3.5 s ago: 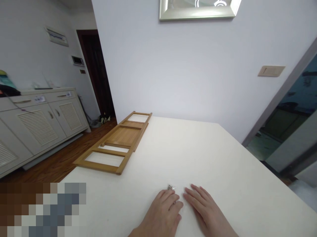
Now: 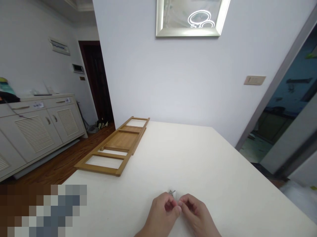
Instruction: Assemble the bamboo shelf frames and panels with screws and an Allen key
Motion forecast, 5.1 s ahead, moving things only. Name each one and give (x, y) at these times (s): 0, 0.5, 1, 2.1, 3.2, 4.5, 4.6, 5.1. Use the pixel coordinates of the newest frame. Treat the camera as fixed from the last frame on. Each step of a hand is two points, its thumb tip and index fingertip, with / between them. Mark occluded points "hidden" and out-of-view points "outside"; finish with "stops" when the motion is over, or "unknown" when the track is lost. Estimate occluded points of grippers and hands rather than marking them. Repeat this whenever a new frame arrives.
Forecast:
small clear plastic bag: (174, 196) (176, 198) (175, 200) (178, 201) (180, 204) (178, 200) (178, 199) (175, 193)
bunch of metal screws: (172, 193) (173, 195) (174, 196) (176, 203) (181, 209) (179, 205) (180, 203) (186, 214)
silver Allen key: hidden hidden hidden hidden hidden (185, 220) (188, 223) (189, 227)
left hand: (177, 207)/(177, 207) (172, 200)/(172, 206) (173, 198)/(173, 203) (175, 192)/(172, 198) (179, 198)/(176, 190) (175, 200)/(174, 202) (175, 197)/(174, 201) (174, 193)/(172, 198)
right hand: (178, 200)/(179, 208) (180, 201)/(183, 209) (182, 199)/(187, 205) (181, 197)/(176, 197) (181, 205)/(172, 204) (184, 213)/(177, 202) (183, 209)/(177, 204) (181, 202)/(179, 203)

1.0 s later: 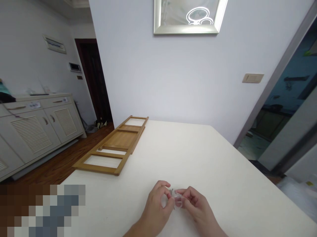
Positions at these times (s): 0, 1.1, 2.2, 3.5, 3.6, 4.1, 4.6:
small clear plastic bag: (173, 198) (176, 198) (178, 202) (176, 197) (177, 196) (174, 191) (165, 189)
bunch of metal screws: (172, 194) (174, 200) (179, 207) (178, 202) (179, 201) (185, 211) (185, 207)
silver Allen key: hidden hidden hidden (183, 217) (186, 220) (187, 223) (188, 218)
left hand: (171, 195)/(171, 200) (173, 190)/(170, 196) (177, 196)/(174, 187) (173, 197)/(172, 199) (173, 195)/(172, 198) (172, 191)/(170, 195) (164, 189)/(161, 184)
right hand: (180, 196)/(185, 202) (180, 194)/(174, 194) (179, 203)/(170, 202) (182, 210)/(175, 200) (181, 206)/(175, 202) (179, 199)/(177, 200) (182, 194)/(178, 198)

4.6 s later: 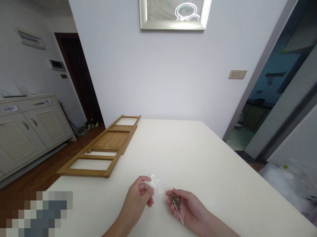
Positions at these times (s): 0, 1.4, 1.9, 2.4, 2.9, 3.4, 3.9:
small clear plastic bag: (155, 186) (138, 217) (138, 217) (138, 217) (139, 216) (140, 215) (143, 216)
bunch of metal screws: (175, 201) (177, 207) (179, 212) (180, 218) (178, 229) (177, 226) hidden
silver Allen key: (178, 211) hidden hidden (168, 230) outside outside hidden
right hand: (172, 189)/(168, 193) (174, 197)/(170, 199) (186, 223)/(172, 213) outside/(169, 221) outside/(169, 220) (180, 233)/(167, 228) outside/(143, 230)

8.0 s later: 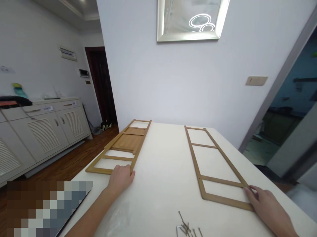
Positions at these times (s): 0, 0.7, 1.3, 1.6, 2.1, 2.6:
bamboo ladder-shaped side frame: (127, 143) (156, 144) (163, 153) (163, 152) (164, 155) (164, 155)
left hand: (133, 169)/(128, 172) (157, 181)/(160, 184) (172, 188)/(176, 188) (182, 189)/(176, 189) (179, 192)/(181, 194) (130, 225)/(132, 214)
right hand: (246, 186)/(247, 188) (250, 188)/(250, 188) stops

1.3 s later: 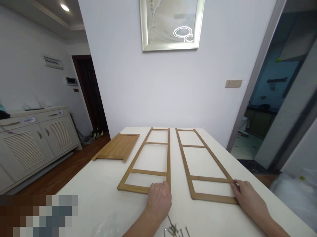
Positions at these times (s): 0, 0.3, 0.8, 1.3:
left hand: (160, 190)/(165, 189) (170, 189)/(165, 191) (167, 193)/(169, 195) (116, 234)/(119, 222)

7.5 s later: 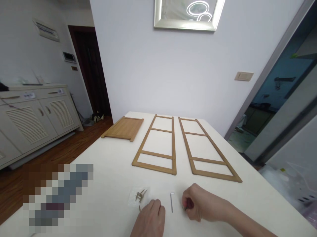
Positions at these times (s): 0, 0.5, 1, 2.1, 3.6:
bamboo ladder-shaped side frame: (159, 142) (159, 142) (159, 142) (159, 142) (166, 143)
left hand: (154, 214)/(162, 216) (133, 200)/(138, 205) (131, 199)/(135, 200) (135, 198)/(138, 188) (177, 175)/(182, 174)
right hand: (194, 213)/(189, 214) (148, 196)/(146, 196) (147, 194)/(142, 199) (182, 179)/(179, 182) (215, 178)/(206, 174)

